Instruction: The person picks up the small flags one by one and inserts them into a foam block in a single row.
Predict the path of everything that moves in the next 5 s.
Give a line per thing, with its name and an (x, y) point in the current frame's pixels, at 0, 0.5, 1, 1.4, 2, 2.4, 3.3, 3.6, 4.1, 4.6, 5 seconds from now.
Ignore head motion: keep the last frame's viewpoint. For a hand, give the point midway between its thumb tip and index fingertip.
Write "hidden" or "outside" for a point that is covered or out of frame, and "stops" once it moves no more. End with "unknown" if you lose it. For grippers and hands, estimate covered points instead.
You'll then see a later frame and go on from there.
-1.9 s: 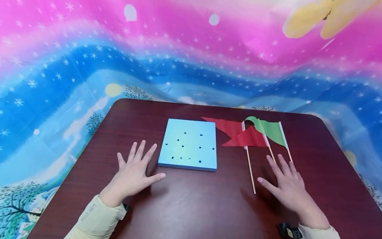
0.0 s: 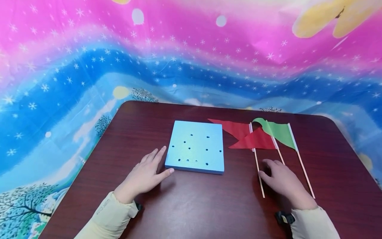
red pennant flag: (241, 131) (241, 131) (241, 130) (240, 130) (252, 127) (266, 116) (231, 96) (215, 94) (197, 90) (183, 93) (177, 97)
right hand: (264, 167) (262, 173) (263, 170) (263, 169) (259, 163) (251, 158) (217, 137) (206, 133) (191, 128) (178, 130) (174, 133)

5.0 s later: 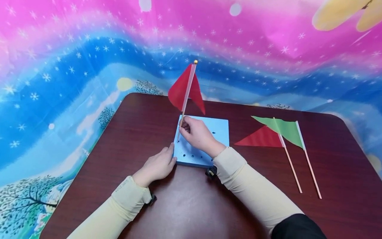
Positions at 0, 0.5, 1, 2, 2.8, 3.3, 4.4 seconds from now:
red pennant flag: (184, 91) (180, 95) (180, 97) (193, 94) stops
right hand: (181, 129) (180, 130) (181, 133) (195, 132) (225, 131) (246, 135) (288, 159)

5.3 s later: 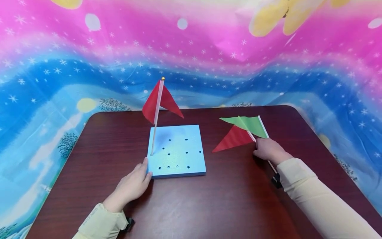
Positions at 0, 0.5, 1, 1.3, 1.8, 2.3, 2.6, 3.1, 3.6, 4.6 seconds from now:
red pennant flag: (238, 137) (237, 137) (233, 137) (228, 129) (245, 115) (251, 96) (241, 94) (231, 91) (222, 87) (200, 91)
right hand: (260, 152) (266, 157) (260, 156) (250, 151) (247, 144) (240, 133) (232, 132) (225, 132) (216, 129) (193, 136)

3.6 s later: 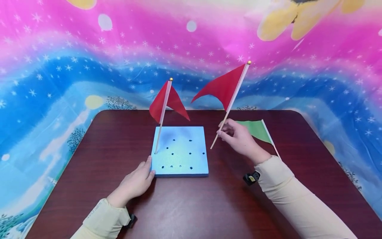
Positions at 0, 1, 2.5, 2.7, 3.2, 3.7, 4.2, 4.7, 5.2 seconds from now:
red pennant flag: (229, 89) (206, 93) (180, 98) (180, 98) (176, 102) (175, 106) stops
right hand: (221, 131) (197, 136) (179, 138) (178, 138) (176, 140) (174, 142) (174, 144) (182, 144) (196, 143)

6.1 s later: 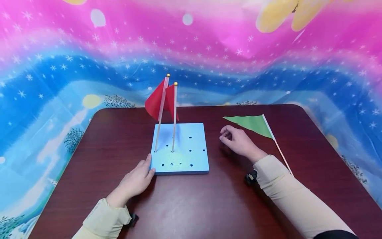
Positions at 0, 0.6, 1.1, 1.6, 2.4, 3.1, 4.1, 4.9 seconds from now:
green pennant flag: (258, 124) (258, 124) (258, 124) (258, 124) (259, 124) (261, 124) (264, 110) (268, 100)
right hand: (223, 137) (242, 142) (259, 150) (274, 151) (283, 155) (283, 154) (271, 144) (254, 134)

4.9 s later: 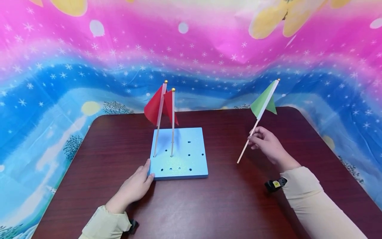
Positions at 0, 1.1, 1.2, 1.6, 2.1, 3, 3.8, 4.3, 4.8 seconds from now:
green pennant flag: (263, 103) (222, 95) (221, 94) (213, 95) (198, 101) (192, 108) (192, 111) stops
right hand: (251, 137) (216, 130) (214, 131) (205, 131) (195, 136) (192, 140) (192, 143) (194, 145) (205, 146)

